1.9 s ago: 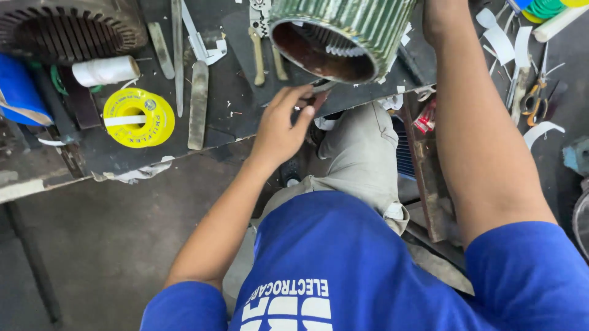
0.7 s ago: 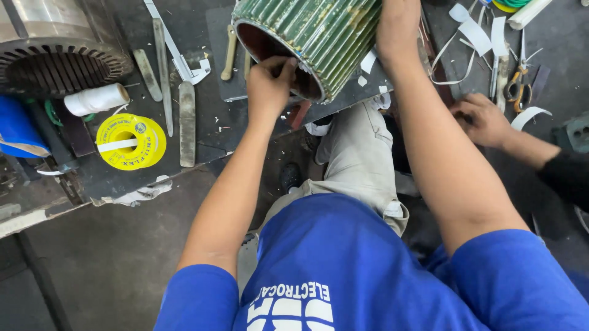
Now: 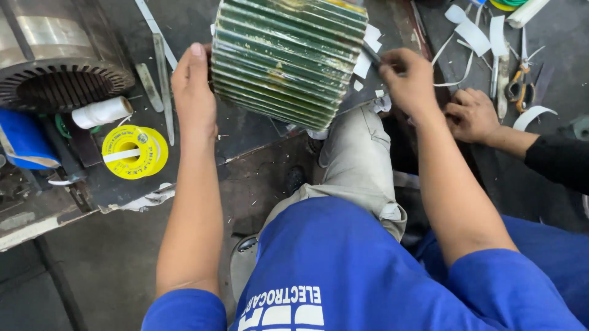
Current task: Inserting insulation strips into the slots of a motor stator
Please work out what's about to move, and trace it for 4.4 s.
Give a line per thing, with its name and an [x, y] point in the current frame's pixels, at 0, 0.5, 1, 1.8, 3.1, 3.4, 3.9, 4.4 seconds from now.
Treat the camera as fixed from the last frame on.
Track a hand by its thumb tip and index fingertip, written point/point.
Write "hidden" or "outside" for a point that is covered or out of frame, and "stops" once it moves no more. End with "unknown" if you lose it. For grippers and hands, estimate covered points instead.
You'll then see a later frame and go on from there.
white insulation strip: hidden hidden [379, 106] [332, 125] [345, 170] [335, 167] [326, 156] [316, 200]
left hand: [198, 48]/[223, 55] [207, 38]/[195, 15] [373, 124]/[375, 92] [294, 115]/[296, 113] [334, 152]/[330, 156] [323, 154]/[323, 153] [307, 152]/[318, 149] [299, 182]/[304, 182]
right hand: [381, 71]/[378, 64] [384, 64]/[382, 58] [385, 100]/[397, 90] [367, 138]/[374, 99] [340, 149]/[340, 151] [326, 151]/[329, 148] [315, 168]/[312, 141] [310, 198]/[292, 178]

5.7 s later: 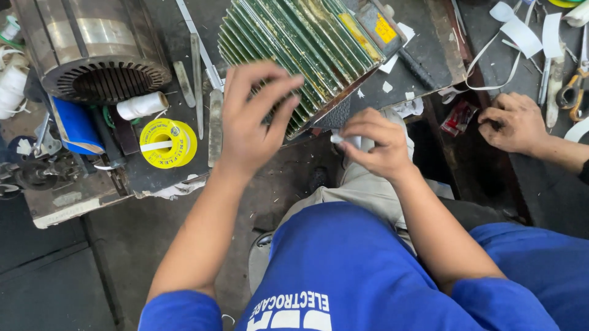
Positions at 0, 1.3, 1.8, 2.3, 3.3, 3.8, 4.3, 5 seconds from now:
green finned motor stator: [302, 57] [302, 58] [304, 61] [303, 62] [304, 66] [301, 69] [302, 59] [301, 59]
white insulation strip: [344, 141] [334, 107] hidden hidden hidden hidden hidden hidden
left hand: [299, 98]/[302, 80] [316, 46]/[326, 30] [316, 49]/[327, 32] [316, 46]/[327, 31] [311, 48]/[319, 38] [308, 47]/[314, 42] [312, 46]/[325, 32] [310, 47]/[324, 34]
right hand: [338, 140]/[342, 136] [328, 107]/[332, 87] [321, 101]/[322, 89] [327, 105]/[327, 99] [335, 96]/[340, 98] [328, 103]/[327, 98] [321, 101]/[321, 90] [334, 99]/[330, 96]

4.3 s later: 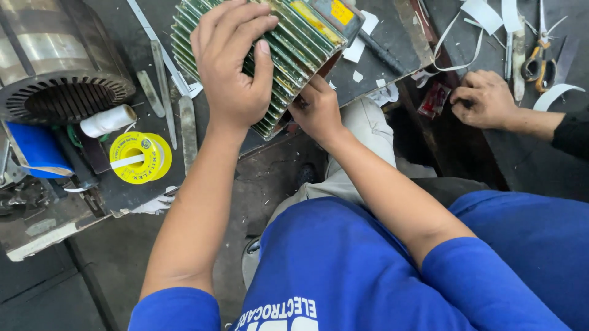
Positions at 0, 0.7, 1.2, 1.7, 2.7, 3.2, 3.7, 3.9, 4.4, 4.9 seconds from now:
green finned motor stator: [262, 55] [261, 55] [261, 54] [254, 55] [251, 55] [251, 55] [284, 44] [292, 37] [293, 31] [288, 28]
white insulation strip: hidden hidden hidden hidden hidden [401, 14] outside outside outside [397, 21]
left hand: [263, 40]/[276, 23] [261, 40]/[276, 26] [257, 39]/[274, 28] [243, 42]/[262, 34] [302, 151]/[304, 129] [200, 105]/[192, 88] [240, 118]/[229, 97] [226, 105]/[231, 92] [291, 105]/[286, 77] [230, 46]/[245, 25]
right hand: [291, 97]/[290, 85] [305, 94]/[300, 91] [297, 96]/[311, 104] [371, 62]/[368, 60] [353, 64]/[360, 63] [414, 17]/[419, 20] outside outside outside outside

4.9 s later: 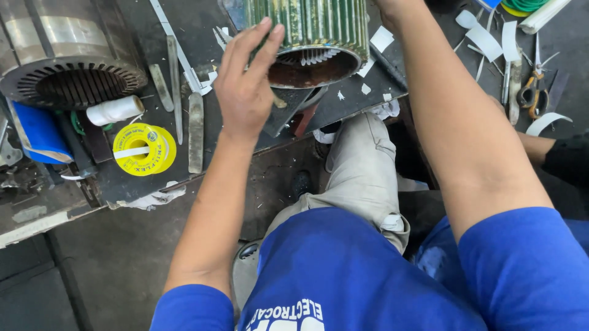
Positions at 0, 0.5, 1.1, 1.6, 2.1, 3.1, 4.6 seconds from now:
green finned motor stator: [307, 37] [297, 54] [271, 59] [271, 59] [271, 59] [271, 59] [271, 70]
white insulation strip: [413, 40] [399, 57] [358, 110] [342, 127] [336, 147] [322, 162] [397, 64]
left hand: [257, 48]/[279, 30] [263, 49]/[278, 35] [355, 113]/[358, 86] [338, 117]/[336, 102] [320, 129]/[308, 118] [321, 154]/[319, 149] [314, 128]/[293, 100]
right hand: outside [417, 53]/[426, 53] [361, 106]/[366, 89] [353, 122]/[352, 95] [352, 147]/[340, 109] [328, 155]/[325, 146] [392, 83]/[403, 60]

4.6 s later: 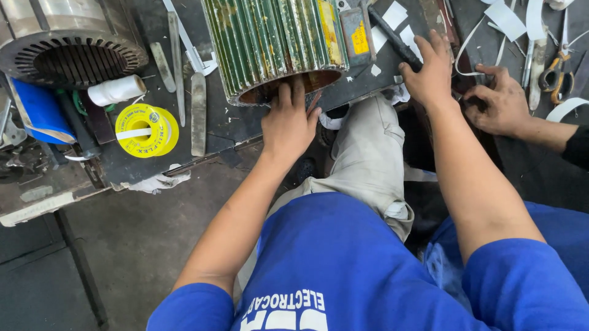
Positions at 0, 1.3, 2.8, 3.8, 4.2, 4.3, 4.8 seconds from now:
green finned motor stator: [274, 46] [278, 46] [276, 21] stops
white insulation strip: [410, 42] [413, 44] [423, 43] stops
stack of white insulation strips: [505, 20] [505, 20] [355, 104] [365, 112] stops
left hand: [319, 109]/[297, 80] [324, 103]/[313, 70] [372, 111]/[366, 112] [357, 117]/[360, 109] [348, 117]/[356, 114] [353, 121]/[358, 115] [342, 116]/[349, 126]
right hand: [403, 64]/[417, 38] [405, 61]/[418, 32] [366, 109]/[375, 81] [371, 112]/[377, 96] [376, 108]/[384, 96] [372, 109]/[380, 96] [376, 104]/[383, 88]

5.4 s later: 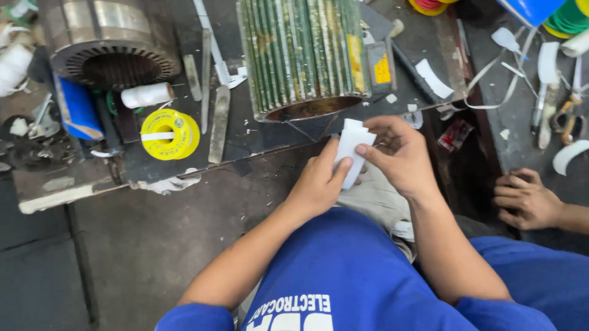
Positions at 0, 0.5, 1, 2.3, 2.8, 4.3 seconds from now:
stack of white insulation strips: [352, 153] [348, 164] [335, 149] [325, 149] [319, 145] [333, 157]
left hand: [355, 158]/[355, 158] [355, 180]/[356, 169] [354, 161]/[342, 154] [343, 153]/[341, 141] [341, 151]/[337, 152] [354, 151]/[355, 146]
right hand: [357, 147]/[366, 123] [345, 174]/[352, 159] [354, 147]/[356, 145] [350, 150]/[347, 149] [349, 154]/[350, 154] [359, 151]/[361, 149]

